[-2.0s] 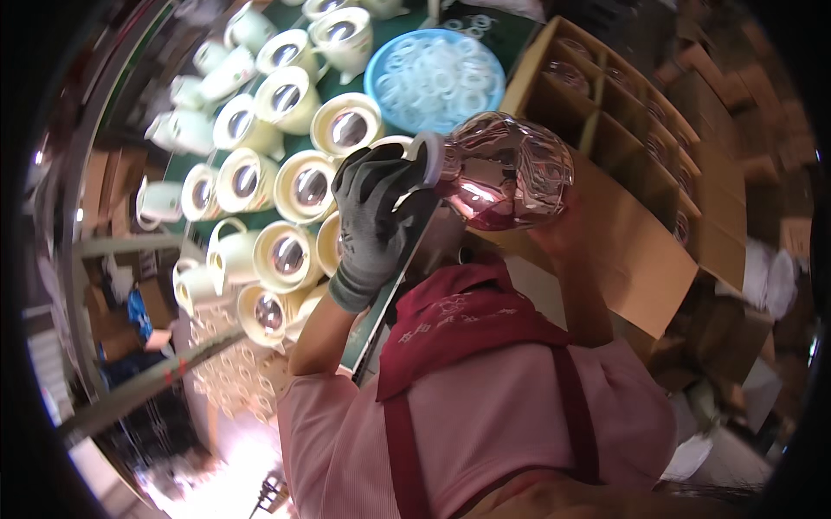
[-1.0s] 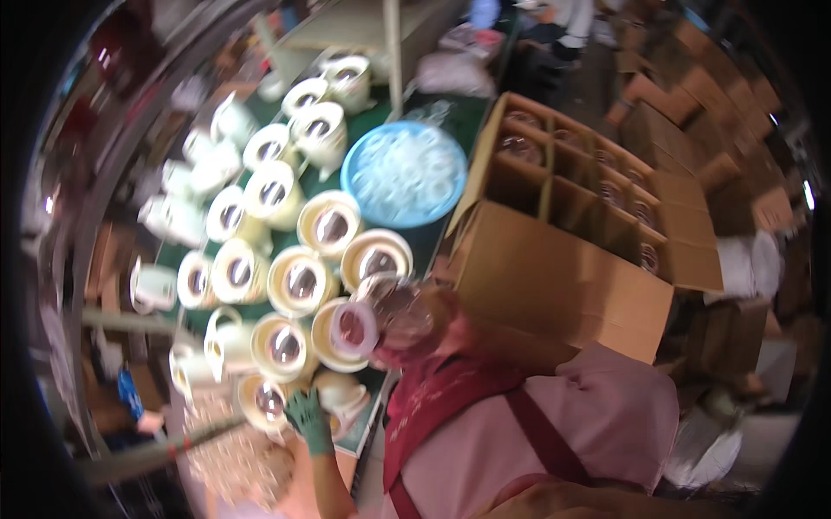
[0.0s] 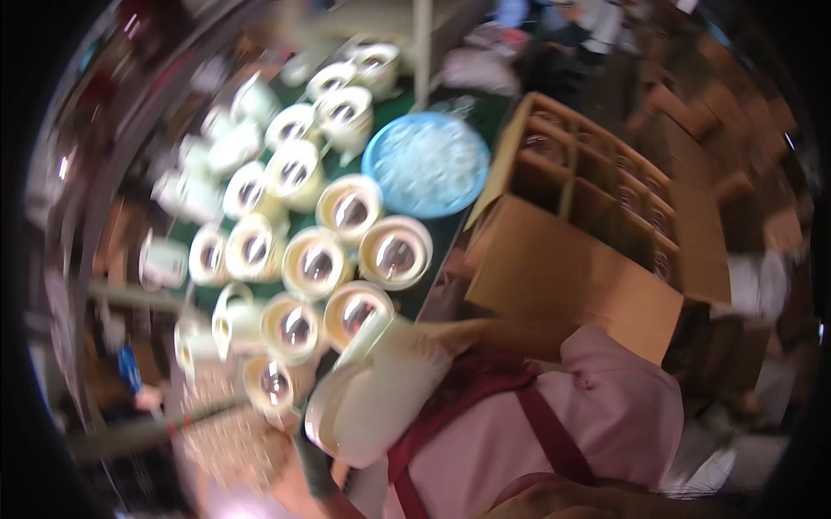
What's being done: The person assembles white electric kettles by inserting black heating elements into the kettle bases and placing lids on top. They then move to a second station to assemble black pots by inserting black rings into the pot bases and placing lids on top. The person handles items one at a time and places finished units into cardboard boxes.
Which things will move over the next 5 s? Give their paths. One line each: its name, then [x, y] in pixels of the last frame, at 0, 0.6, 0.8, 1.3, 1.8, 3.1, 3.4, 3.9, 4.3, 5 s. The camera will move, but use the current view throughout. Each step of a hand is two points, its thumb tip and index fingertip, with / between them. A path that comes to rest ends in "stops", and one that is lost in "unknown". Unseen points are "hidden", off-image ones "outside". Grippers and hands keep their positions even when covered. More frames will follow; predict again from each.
shiny glass flask liner: [374, 357] [349, 375] [344, 379] [329, 377] stops
white kettle shell: [377, 393] [353, 406] [348, 385] [329, 378] stops
shiny glass flask liner: [662, 265] hidden hidden hidden hidden [688, 259] [616, 235] [410, 264] [346, 301] [353, 290]
translucent sealing ring: hidden hidden hidden hidden hidden hidden [461, 181] [344, 277] [289, 315] [337, 271]
left hand: [326, 418]/[317, 403] [363, 419]/[351, 406] [367, 426]/[355, 420] [316, 416]/[312, 411] [256, 326]/[234, 302] [438, 182]/[425, 186] [453, 190]/[444, 174] [352, 307]/[332, 284] [315, 336]/[282, 319] [232, 333]/[217, 335]
right hand: [412, 348]/[394, 344] [384, 408]/[358, 390] [370, 408]/[359, 404] [361, 388]/[354, 385] [440, 329]/[436, 326] [683, 276]/[697, 245] [662, 267]/[642, 250] [477, 246]/[433, 235] [410, 281]/[376, 267] [406, 264]/[368, 268]

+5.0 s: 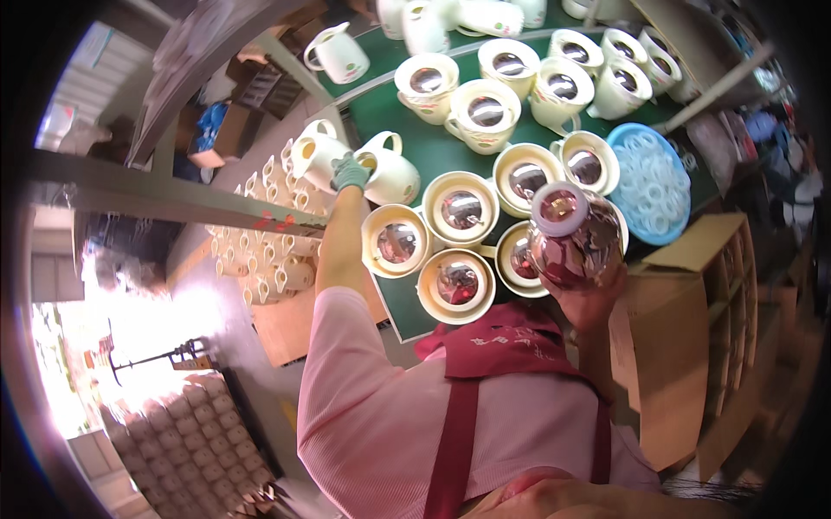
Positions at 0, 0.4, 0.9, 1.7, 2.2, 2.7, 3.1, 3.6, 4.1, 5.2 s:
shiny glass flask liner: [574, 241] [584, 200] [571, 209] [447, 159] [396, 143] [395, 148] [395, 148] [395, 148] hidden hidden
translucent sealing ring: [560, 209] [571, 158] hidden hidden hidden hidden hidden hidden hidden hidden
white kettle shell: [387, 175] [400, 133] [450, 223] [427, 159] [396, 146] [395, 147] [395, 147] [395, 147] [395, 147] hidden
left hand: [364, 166]/[346, 157] [366, 160]/[341, 144] [383, 245]/[375, 210] [390, 200]/[390, 180] [367, 232]/[370, 217] [413, 224]/[413, 206] [530, 295]/[540, 275] [675, 455]/[700, 452] [685, 437]/[694, 431] [674, 414]/[678, 413]
right hand: [625, 260]/[584, 230] [630, 227]/[597, 198] [585, 219]/[558, 212] [459, 169]/[457, 115] [406, 175]/[395, 163] [410, 188]/[409, 170] [583, 326]/[585, 323] [586, 460]/[586, 456] [601, 472]/[599, 470] [700, 390]/[698, 386]

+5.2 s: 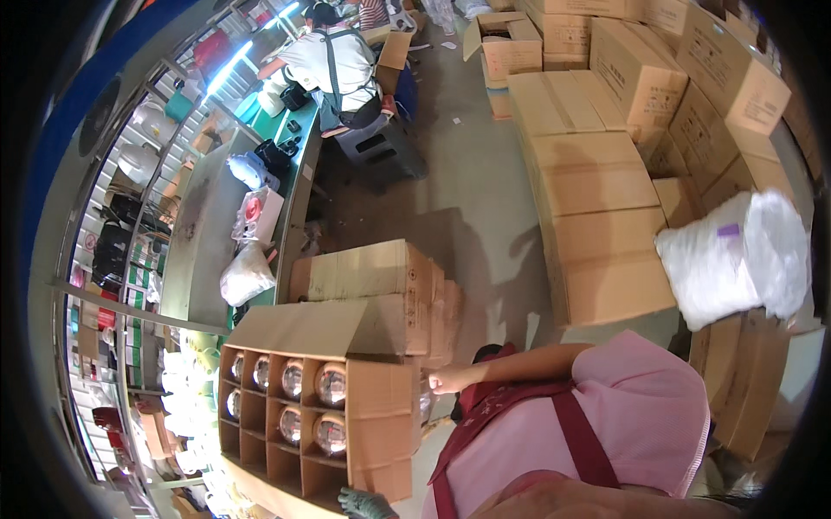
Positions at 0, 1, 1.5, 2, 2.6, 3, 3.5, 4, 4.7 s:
stack of black round bases: hidden hidden hidden hidden [379, 53] [379, 53] [379, 53] [379, 53] [388, 72]
left hand: [355, 488]/[340, 492] [490, 127]/[488, 126] [440, 111]/[434, 120] [425, 46]/[421, 48] [406, 46]/[407, 54] [395, 53]/[394, 62] [401, 57]/[401, 64] [389, 60]/[390, 66] [380, 68]/[381, 73]
right hand: [434, 399]/[437, 393] [575, 192]/[572, 194] [483, 72]/[488, 75] [496, 77]/[498, 79] [418, 34]/[420, 35] [395, 40]/[396, 45] [388, 57]/[400, 62] [385, 63]/[388, 70] [393, 71]/[402, 80]

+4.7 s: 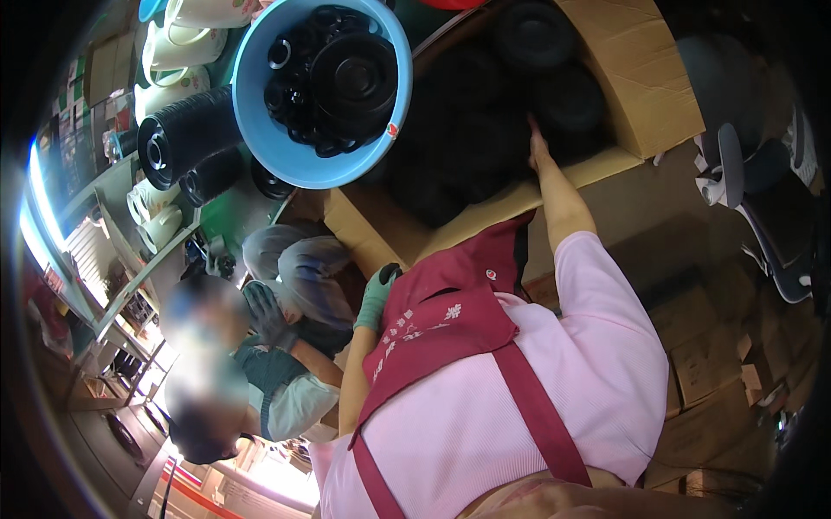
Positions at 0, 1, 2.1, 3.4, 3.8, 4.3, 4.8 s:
stack of black round bases: [493, 140] [325, 72] [375, 69] stops
black round base: hidden hidden [354, 156] [333, 248] [344, 253] [282, 168] [277, 166]
left hand: [397, 271]/[396, 263] [316, 99]/[335, 86] [351, 177]/[334, 158] [336, 277]/[301, 257] [336, 270]/[313, 248] [274, 184]/[280, 182] [284, 183]/[262, 187]
right hand: [528, 115]/[522, 129] [322, 133]/[346, 116] [343, 183]/[356, 138] [340, 258]/[344, 250] [326, 264]/[314, 221] [416, 211]/[423, 197] [419, 65]/[428, 41]

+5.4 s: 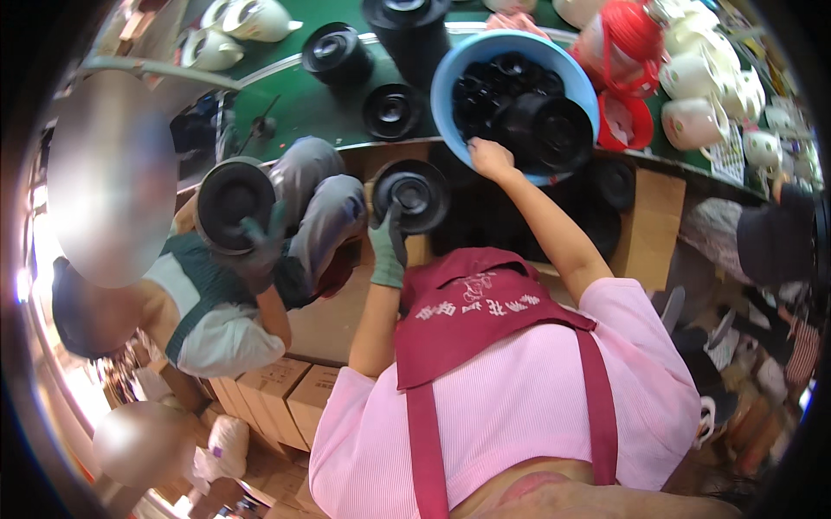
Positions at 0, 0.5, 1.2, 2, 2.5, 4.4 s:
black round base: [410, 196] [427, 199] [440, 210] [387, 110] [390, 108] hidden
black round base: hidden hidden hidden hidden [409, 205] [386, 105]
left hand: [398, 204]/[389, 194] [417, 203]/[415, 195] [434, 218]/[426, 202] [387, 118]/[360, 122] [388, 204]/[389, 193] [429, 137]/[410, 122]
right hand: [472, 147]/[474, 147] [465, 173]/[462, 155] [465, 209]/[463, 185] [541, 174]/[539, 164] [458, 144]/[475, 146] [530, 166]/[532, 160]

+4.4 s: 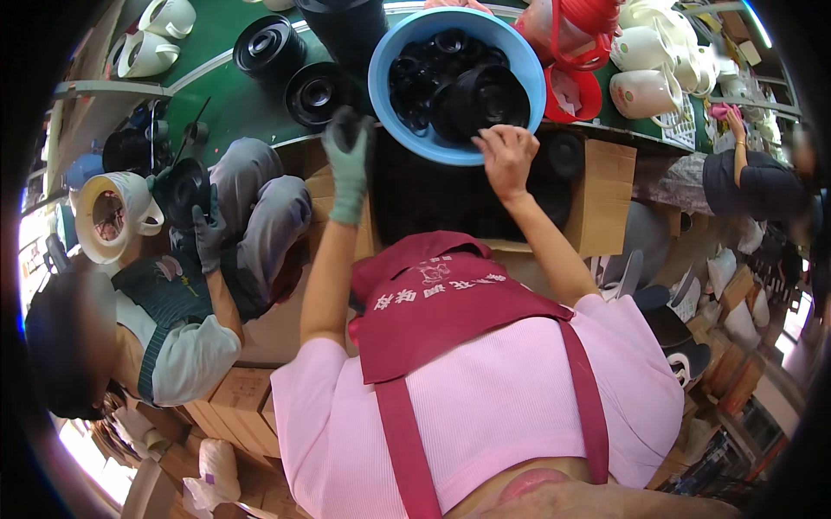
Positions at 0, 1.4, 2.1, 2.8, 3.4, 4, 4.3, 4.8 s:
black round base: hidden [391, 178] [362, 170] [320, 89] stops
black round base: hidden hidden hidden [390, 125] [361, 185] [391, 172] [397, 176] [407, 182]
left hand: [369, 123]/[347, 109] [389, 182]/[376, 164] [346, 176]/[338, 166] [357, 138]/[352, 125] [330, 198]/[333, 187] [377, 181]/[372, 163] [384, 178]/[377, 158] [395, 189]/[389, 166]
right hand: [478, 143]/[480, 137] [399, 177]/[397, 163] [407, 178]/[417, 157] [416, 170]/[407, 165] [409, 121]/[405, 107] [410, 197]/[405, 187] [418, 173]/[428, 156] [420, 177]/[419, 169]

